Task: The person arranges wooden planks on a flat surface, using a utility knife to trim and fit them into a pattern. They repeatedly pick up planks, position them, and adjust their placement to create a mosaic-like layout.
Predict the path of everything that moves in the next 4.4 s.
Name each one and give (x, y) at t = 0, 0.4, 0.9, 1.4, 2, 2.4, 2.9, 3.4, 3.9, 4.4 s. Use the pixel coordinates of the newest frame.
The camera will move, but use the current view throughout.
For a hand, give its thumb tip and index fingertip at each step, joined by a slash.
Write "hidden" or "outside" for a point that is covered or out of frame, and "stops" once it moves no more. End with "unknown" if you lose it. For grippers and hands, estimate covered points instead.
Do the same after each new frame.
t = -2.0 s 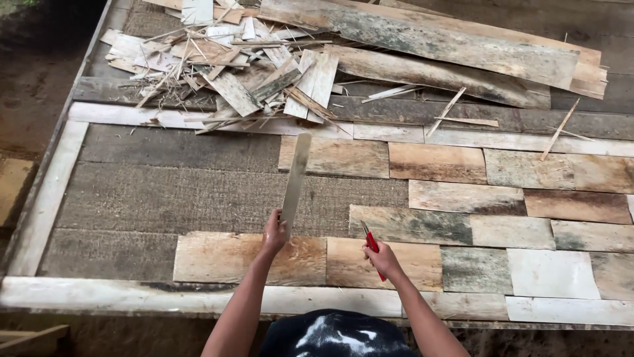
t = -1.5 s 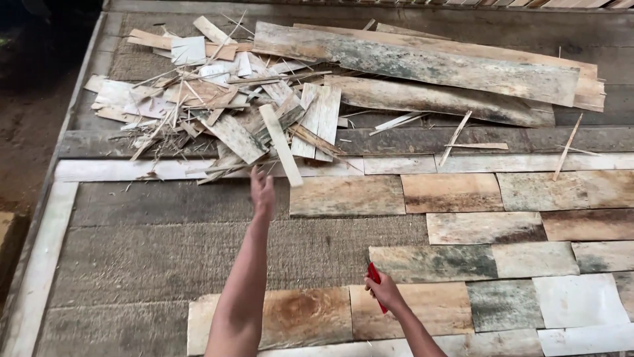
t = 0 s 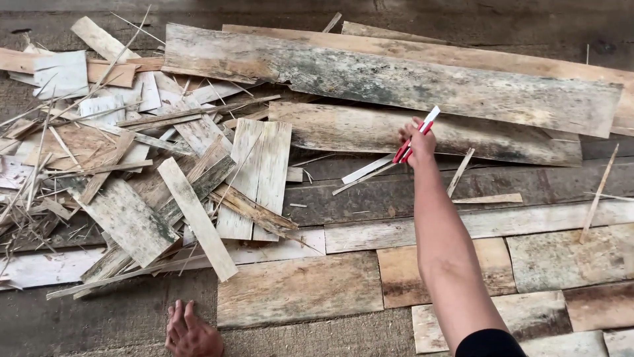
red utility knife: (417, 136) (411, 114) (439, 123) (467, 138) (381, 149) (365, 127) (364, 118) (390, 145) (396, 304) outside
long veneer plank with green-black stains: (389, 78) (398, 83) (414, 89) (411, 81) (297, 90) (314, 90) (316, 83) (326, 95) (302, 266) outside
left hand: (197, 315)/(191, 302) (195, 316)/(193, 305) (197, 315)/(192, 301) (203, 313)/(196, 295) (203, 314)/(194, 298) (207, 317)/(198, 298) (206, 316)/(197, 299) (209, 316)/(200, 297) outside outside
right hand: (408, 124)/(413, 119) (403, 102)/(412, 93) (430, 110)/(436, 107) (459, 121)/(467, 116) (368, 139)/(369, 130) (354, 115)/(360, 115) (364, 95)/(364, 105) (385, 127)/(387, 131) (392, 278)/(395, 283) outside

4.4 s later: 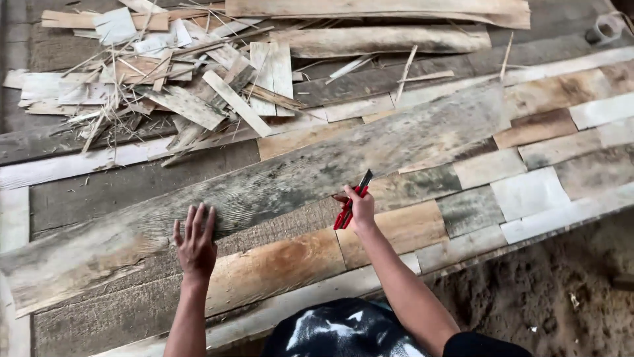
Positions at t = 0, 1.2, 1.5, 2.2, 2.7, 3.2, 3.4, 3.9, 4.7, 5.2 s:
red utility knife: (353, 200) (336, 229) (327, 224) (334, 223) (333, 216) (331, 216) (330, 218) (305, 225) (291, 169) (270, 151)
long veneer plank with green-black stains: (277, 186) (247, 221) (254, 213) (280, 205) (271, 207) (269, 207) (263, 210) (234, 212) (222, 200) (225, 195)
left hand: (203, 235)/(214, 208) (192, 238)/(186, 235) (190, 232)/(183, 233) (218, 278)/(181, 237) (215, 296)/(174, 244) (211, 301)/(160, 253) (198, 305)/(153, 251) (166, 277)/(146, 226) (169, 253)/(158, 213) (169, 247)/(157, 209)
right hand: (345, 184)/(349, 190) (328, 209)/(332, 210) (320, 203)/(326, 204) (328, 205)/(335, 207) (327, 199)/(333, 202) (324, 200)/(332, 202) (323, 202)/(332, 201) (302, 207)/(310, 210) (278, 154)/(282, 159) (258, 139)/(263, 138)

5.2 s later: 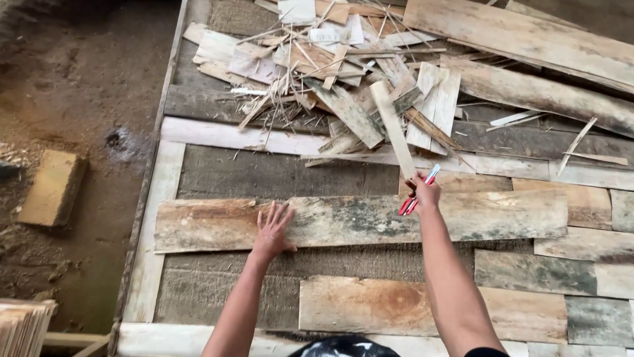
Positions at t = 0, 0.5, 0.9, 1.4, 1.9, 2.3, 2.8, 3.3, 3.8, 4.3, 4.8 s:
red utility knife: (419, 190) (323, 270) (308, 279) (310, 276) (304, 277) (308, 278) (301, 235) (290, 220) (289, 220) (289, 255) (305, 270)
narrow pale wooden strip: (393, 132) (291, 210) (278, 220) (283, 216) (283, 222) stops
left hand: (295, 252)/(294, 210) (269, 230)/(266, 214) (289, 240)/(284, 213) (283, 221)/(277, 204) (291, 243)/(291, 216) (290, 244)/(291, 214) (289, 244)/(291, 215) (285, 243)/(290, 216) (283, 242)/(289, 213) (288, 241)/(289, 213) (290, 241)/(290, 211)
right hand: (411, 174)/(414, 174) (307, 263)/(312, 258) (290, 272)/(296, 267) (288, 262)/(297, 259) (291, 269)/(295, 263) (292, 268)/(296, 266) (295, 239)/(302, 236) (282, 230)/(290, 226) (279, 230)/(289, 224) (279, 264)/(290, 256) (293, 270)/(303, 269)

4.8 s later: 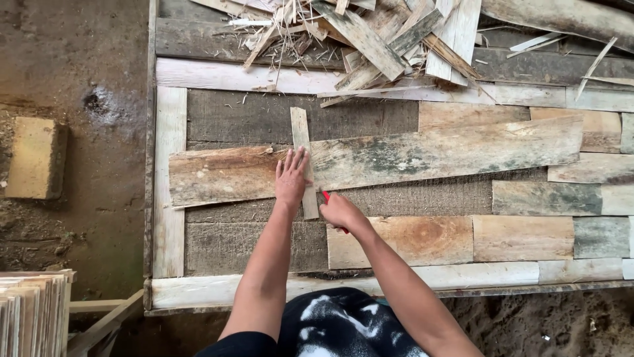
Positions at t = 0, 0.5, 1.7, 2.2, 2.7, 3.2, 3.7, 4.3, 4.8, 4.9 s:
red utility knife: (333, 209) (317, 159) (322, 184) (312, 160) (315, 177) (325, 214) (318, 164) (313, 159) (317, 183) (318, 193)
right hand: (322, 210)/(330, 209) (311, 169)/(315, 158) (322, 190)/(322, 173) (309, 168)/(309, 150) (308, 184)/(312, 167) (320, 221)/(318, 206) (314, 171)/(312, 155) (311, 167)/(309, 151) (310, 192)/(311, 176) (316, 201)/(315, 185)

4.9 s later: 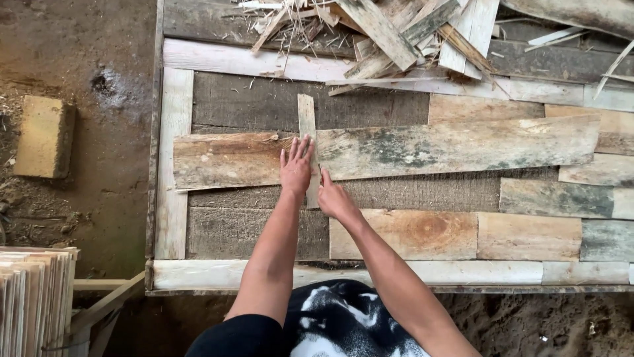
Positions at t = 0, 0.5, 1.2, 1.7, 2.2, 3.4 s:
red utility knife: (323, 181) (335, 179) (321, 147) (322, 177) (334, 193) (324, 167)
right hand: (320, 190)/(320, 173) (331, 184)/(330, 170) (317, 154)/(315, 140) (320, 185)/(319, 172) (330, 198)/(329, 185) (318, 176)/(318, 162)

